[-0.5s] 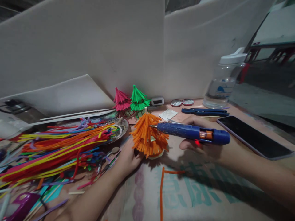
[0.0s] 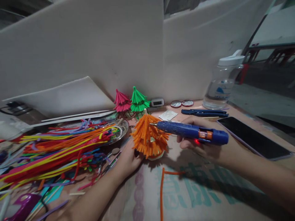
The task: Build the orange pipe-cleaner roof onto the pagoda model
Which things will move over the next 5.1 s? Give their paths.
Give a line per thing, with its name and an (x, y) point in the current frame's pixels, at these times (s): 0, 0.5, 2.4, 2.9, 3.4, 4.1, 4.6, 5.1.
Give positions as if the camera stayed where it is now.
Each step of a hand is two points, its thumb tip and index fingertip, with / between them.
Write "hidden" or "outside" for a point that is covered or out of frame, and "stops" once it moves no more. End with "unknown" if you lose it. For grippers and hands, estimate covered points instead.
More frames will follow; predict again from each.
blue hot glue gun: (192, 132) (191, 136) hidden (176, 112) stops
short orange pipe-cleaner piece: (174, 173) (174, 173) (174, 173) (174, 173) (174, 173) (174, 158) (174, 156) (169, 166)
left hand: (145, 151)/(147, 145) (145, 152)/(147, 146) (146, 151)/(147, 147) (147, 153)/(149, 144) (148, 152)/(148, 144) (147, 150)/(146, 145) (149, 152)/(142, 152) (164, 170)/(163, 166)
right hand: (176, 145)/(180, 136) (175, 148)/(176, 132) unknown

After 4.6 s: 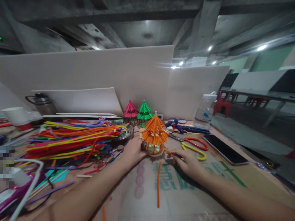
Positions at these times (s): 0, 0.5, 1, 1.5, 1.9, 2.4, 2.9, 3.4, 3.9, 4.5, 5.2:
orange pipe-cleaner pagoda model: (154, 135) (156, 133) (156, 133) (156, 133) (156, 133) (159, 134) stops
short orange pipe-cleaner piece: (171, 153) (166, 159) (165, 160) (168, 149) (163, 115) (162, 123) (164, 123) (162, 124) stops
left hand: (150, 150)/(144, 150) (163, 159)/(161, 160) (161, 159)/(159, 162) (164, 144)/(160, 148) (159, 104)/(156, 106) (161, 114)/(159, 117) stops
right hand: (172, 155)/(167, 156) (170, 162)/(169, 166) (170, 161)/(167, 165) (173, 149)/(173, 153) (166, 123)/(168, 128) (167, 133)/(169, 139) (165, 134)/(169, 139) (164, 133)/(169, 139) (163, 133)/(166, 138) stops

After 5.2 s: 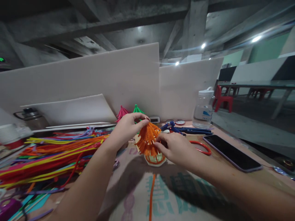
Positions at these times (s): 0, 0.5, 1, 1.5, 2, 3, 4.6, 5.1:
orange pipe-cleaner pagoda model: (151, 143) (151, 143) (151, 144) (153, 144) (153, 144) (155, 144) (157, 141) (156, 140)
scissors with red and yellow handles: (199, 147) (199, 147) (199, 147) (199, 147) (199, 147) (199, 147) (188, 150) (209, 138)
left hand: (150, 120)/(149, 123) (150, 120)/(149, 123) (152, 123)/(150, 124) (155, 126)/(154, 124) (156, 128)/(155, 124) (154, 124)/(155, 122) (154, 160)/(152, 158) (147, 155)/(146, 156)
right hand: (156, 143)/(157, 147) (157, 142)/(156, 143) (154, 146)/(158, 147) (159, 144)/(158, 141) (159, 148)/(158, 146) (161, 134)/(160, 133) (193, 156)/(184, 143) (211, 143)/(200, 138)

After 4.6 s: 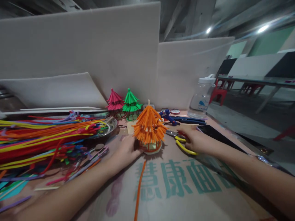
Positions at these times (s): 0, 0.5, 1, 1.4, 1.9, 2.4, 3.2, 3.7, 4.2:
scissors with red and yellow handles: (180, 139) (203, 127) (197, 141) (194, 147) (190, 149) (190, 147) (191, 146) (188, 148) (179, 162)
left hand: (145, 148)/(143, 146) (137, 143)/(137, 144) (136, 142)/(137, 141) (135, 145)/(137, 143) (135, 144)/(136, 145) (135, 144)/(136, 144) (137, 144)/(138, 144) (137, 144)/(138, 144) (138, 144)/(136, 145)
right hand: (184, 144)/(176, 132) (205, 133)/(193, 127) (208, 152)/(194, 147) (204, 161)/(191, 153) (193, 158)/(186, 155) (195, 159)/(185, 153) (186, 159)/(186, 152) (186, 163)/(183, 153) (183, 161)/(175, 153)

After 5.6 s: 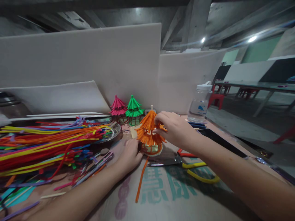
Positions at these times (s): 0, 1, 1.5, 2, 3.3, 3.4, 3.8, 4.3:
short orange pipe-cleaner piece: hidden hidden hidden hidden outside outside outside (155, 160)
left hand: (143, 149)/(140, 150) (144, 148)/(145, 145) (144, 148)/(143, 148) unknown
right hand: (155, 128)/(156, 126) (159, 121)/(161, 128) (159, 131)/(160, 121) (158, 131)/(162, 123) outside outside (111, 206)/(111, 207) (154, 174)/(157, 171)

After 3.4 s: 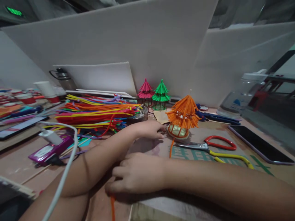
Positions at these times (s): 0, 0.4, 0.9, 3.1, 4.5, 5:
orange pipe-cleaner pagoda model: (183, 118) (183, 117) (186, 112) (179, 113) (183, 113) (183, 114)
blue hot glue gun: (200, 112) (200, 112) (200, 112) (213, 97) (221, 118) (219, 120)
short orange pipe-cleaner piece: (113, 207) (137, 165) (186, 138) (178, 158) stops
left hand: (163, 138)/(165, 135) (162, 135)/(164, 134) (186, 133)/(185, 136) (187, 88)/(184, 90) (186, 111)/(193, 99) (185, 111)/(192, 101)
right hand: (120, 186)/(114, 187) (148, 160)/(148, 161) (183, 148)/(185, 147) (203, 102)/(202, 102) (211, 122)/(210, 124) (206, 124)/(203, 114)

